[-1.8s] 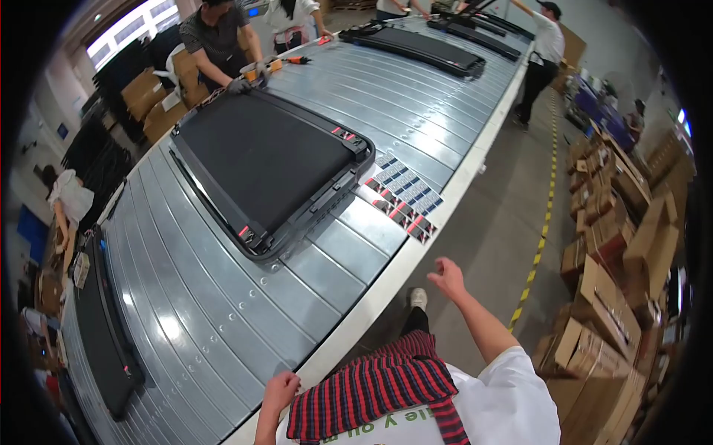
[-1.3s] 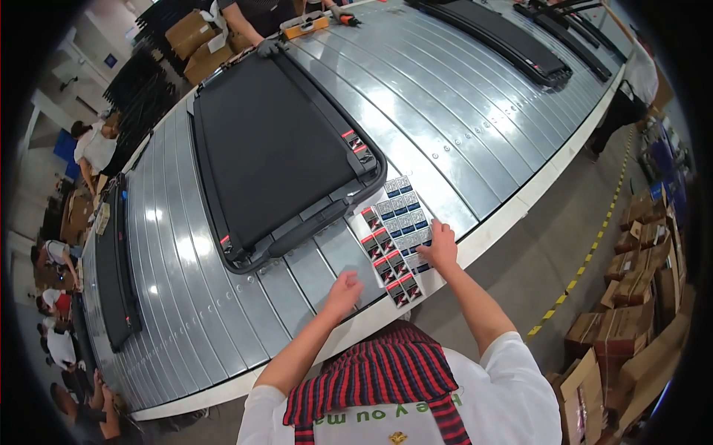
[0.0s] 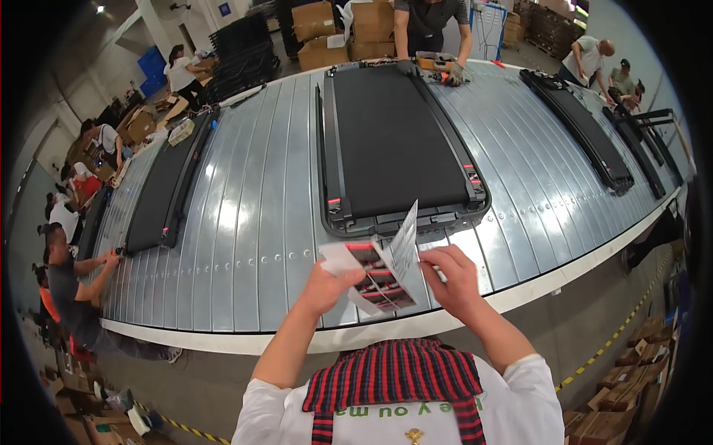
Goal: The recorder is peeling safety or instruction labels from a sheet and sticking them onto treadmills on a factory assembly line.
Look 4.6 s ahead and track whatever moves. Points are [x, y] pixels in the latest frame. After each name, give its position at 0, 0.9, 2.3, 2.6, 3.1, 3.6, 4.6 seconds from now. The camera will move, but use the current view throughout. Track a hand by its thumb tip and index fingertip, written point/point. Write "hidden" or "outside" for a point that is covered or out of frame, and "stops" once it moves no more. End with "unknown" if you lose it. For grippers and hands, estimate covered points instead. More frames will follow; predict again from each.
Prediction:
white sheets of red warning and QR labels: [381, 269] [320, 285] [295, 285] [276, 301] [286, 274] [294, 261] [293, 227]
blue and white QR code sticker: hidden hidden [315, 209] [335, 188] stops
left hand: [360, 273]/[363, 256] [307, 298]/[307, 295] [293, 278]/[296, 275] [279, 266]/[278, 264] [301, 259]/[302, 256] [311, 240]/[310, 240] [318, 218]/[319, 217]
right hand: [426, 267]/[425, 255] [328, 258]/[322, 255] [338, 216]/[342, 218] [350, 193]/[352, 196] stops

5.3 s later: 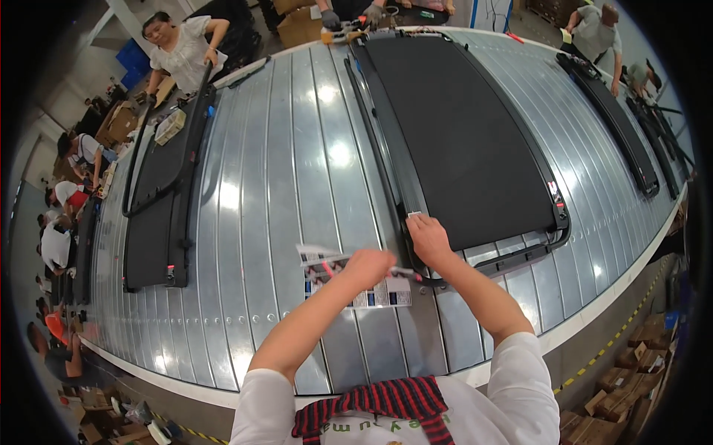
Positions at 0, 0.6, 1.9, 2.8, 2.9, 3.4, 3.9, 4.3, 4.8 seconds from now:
white sheets of red warning and QR labels: [354, 280] [285, 371] [180, 426] [141, 377] [137, 376] [120, 354] [126, 344] [126, 351] [129, 357]
left hand: [383, 271]/[384, 269] [250, 391]/[246, 373] [173, 421]/[174, 415] [141, 382]/[146, 376] [136, 378]/[139, 370] [121, 362]/[125, 357] [128, 355]/[131, 351] [130, 362]/[133, 358] [121, 349]/[129, 343]
right hand: [413, 232]/[414, 226] [333, 301]/[317, 301] [179, 424]/[172, 415] [150, 380]/[149, 376] [141, 376]/[139, 373] [128, 359]/[127, 357] [134, 354]/[133, 353] [135, 362]/[134, 358] [130, 357]/[128, 349]

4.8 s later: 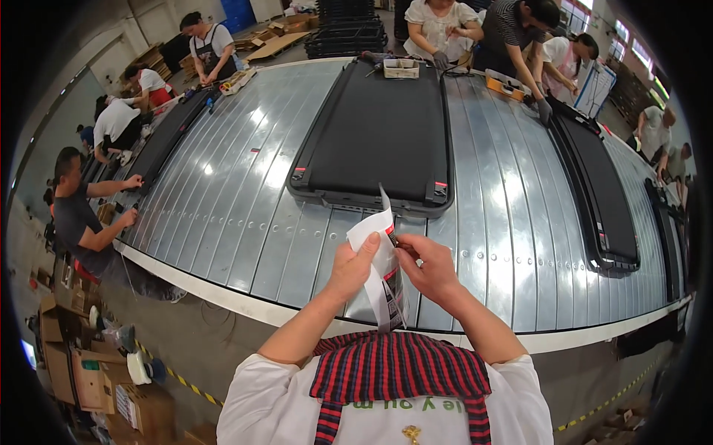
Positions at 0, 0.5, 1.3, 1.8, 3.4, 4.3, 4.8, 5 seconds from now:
white sheets of red warning and QR labels: [380, 256] [367, 262] [361, 247] [355, 255] [311, 299] [369, 291] [451, 267] [445, 273]
red and black warning sticker: hidden hidden [357, 224] hidden [329, 280] [395, 274] [524, 206] [515, 215]
left hand: [377, 238]/[383, 235] [371, 245]/[374, 245] [365, 221]/[369, 223] [376, 235]/[381, 237] [295, 311]/[296, 303] [338, 304]/[341, 288] [445, 266]/[450, 261] [441, 262]/[445, 258]
right hand: [399, 254]/[400, 241] [383, 249]/[382, 242] [351, 247]/[352, 234] [376, 245]/[373, 239] [331, 284]/[303, 264] [397, 283]/[390, 257] [527, 228]/[526, 220] [518, 227]/[518, 221]

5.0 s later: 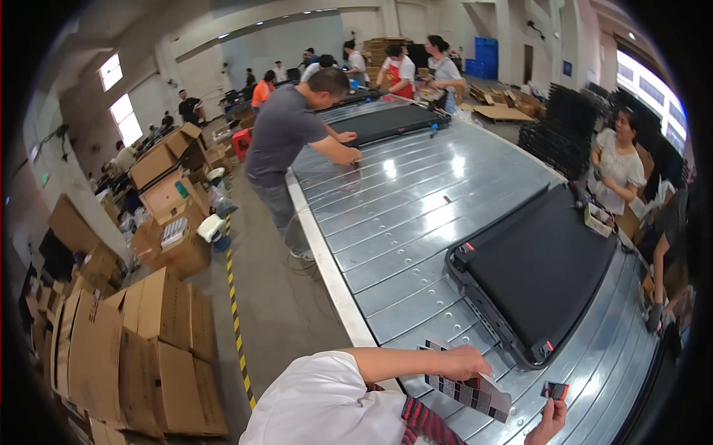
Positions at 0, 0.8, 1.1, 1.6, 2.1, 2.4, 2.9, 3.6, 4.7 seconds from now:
white sheets of red warning and QR labels: [468, 387] [502, 328] [507, 338] [509, 342] [509, 342] [510, 342] [511, 340] hidden [509, 342]
red and black warning sticker: [555, 390] [569, 328] [570, 322] [569, 321] [567, 320] [568, 320] [569, 317] [564, 322] [563, 325]
left hand: [474, 377]/[479, 377] [510, 339]/[513, 340] [525, 336]/[529, 337] [527, 337]/[531, 339] stops
right hand: [547, 401]/[552, 398] [561, 344]/[561, 347] [558, 339]/[559, 342] [556, 337]/[556, 340] [556, 337]/[556, 341] [556, 338]/[557, 341] [554, 340]/[553, 343] [557, 340]/[555, 344] [550, 339]/[572, 341]

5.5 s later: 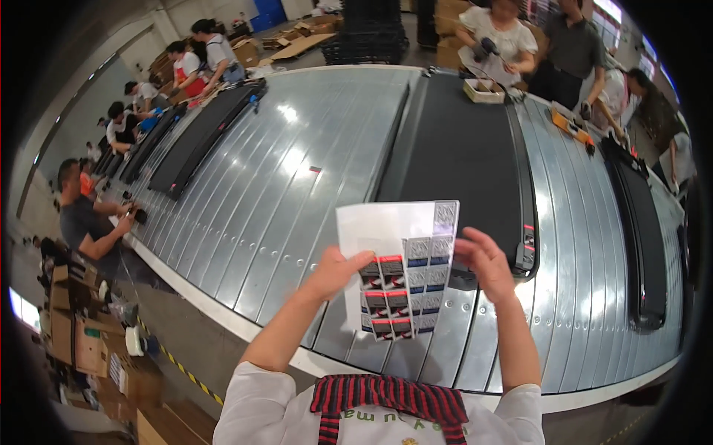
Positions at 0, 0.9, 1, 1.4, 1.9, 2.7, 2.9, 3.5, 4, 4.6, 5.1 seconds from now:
white sheets of red warning and QR labels: [398, 267] [298, 318] [300, 318] [307, 328] [304, 364] [265, 367] [260, 365] [275, 311] [310, 264] [300, 281] [310, 289]
blue and white QR code sticker: [444, 218] hidden hidden hidden hidden hidden hidden hidden [251, 258] [281, 274] [288, 283]
left hand: [372, 255]/[377, 248] [289, 320]/[304, 273] [291, 323]/[310, 274] [260, 353]/[297, 284] [280, 400]/[310, 342] [248, 383]/[250, 382] [241, 373]/[243, 375] [259, 310]/[276, 293] [293, 247]/[307, 245] [307, 268]/[314, 260] [316, 272]/[322, 269]
right hand: [475, 252]/[470, 236] [290, 275]/[292, 257] [296, 274]/[294, 262] [330, 276]/[334, 260] [326, 334]/[323, 321] [288, 342]/[277, 331] [285, 348]/[274, 337] [333, 269]/[329, 274] [269, 289]/[258, 278] [289, 274]/[286, 268] [297, 282]/[298, 280]

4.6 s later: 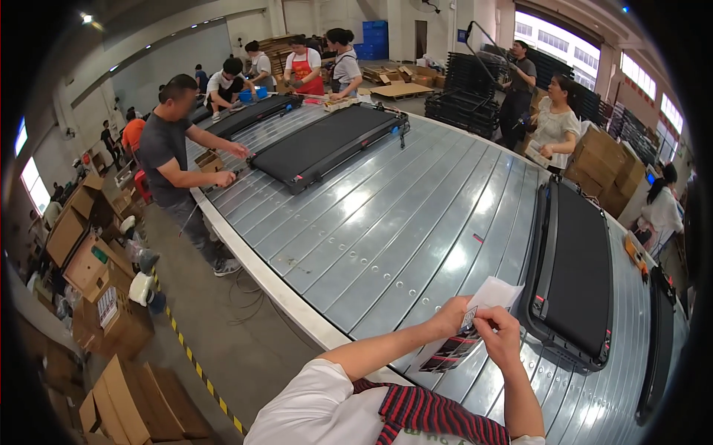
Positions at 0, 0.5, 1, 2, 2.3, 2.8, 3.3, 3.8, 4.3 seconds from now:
white sheets of red warning and QR labels: [468, 328] [466, 337] [483, 341] [501, 311] [502, 309] [504, 307] [509, 308] [492, 316] [439, 339]
blue and white QR code sticker: [469, 319] [467, 329] [561, 318] [535, 291] [534, 293] [535, 293] [537, 297] [538, 303] hidden
left hand: [484, 319]/[488, 313] [479, 324]/[481, 322] [495, 335]/[488, 337] [511, 311]/[515, 311] [513, 308]/[515, 308] [516, 305]/[519, 305] [523, 305]/[524, 305] [507, 323]/[507, 322] [441, 342]/[449, 335]
right hand: [478, 322]/[478, 316] [478, 330]/[478, 328] [566, 322]/[564, 325] [540, 294]/[539, 296] [540, 295]/[539, 297] [540, 296]/[539, 298] [541, 298]/[540, 301] [532, 312]/[536, 305] [528, 297]/[539, 290]

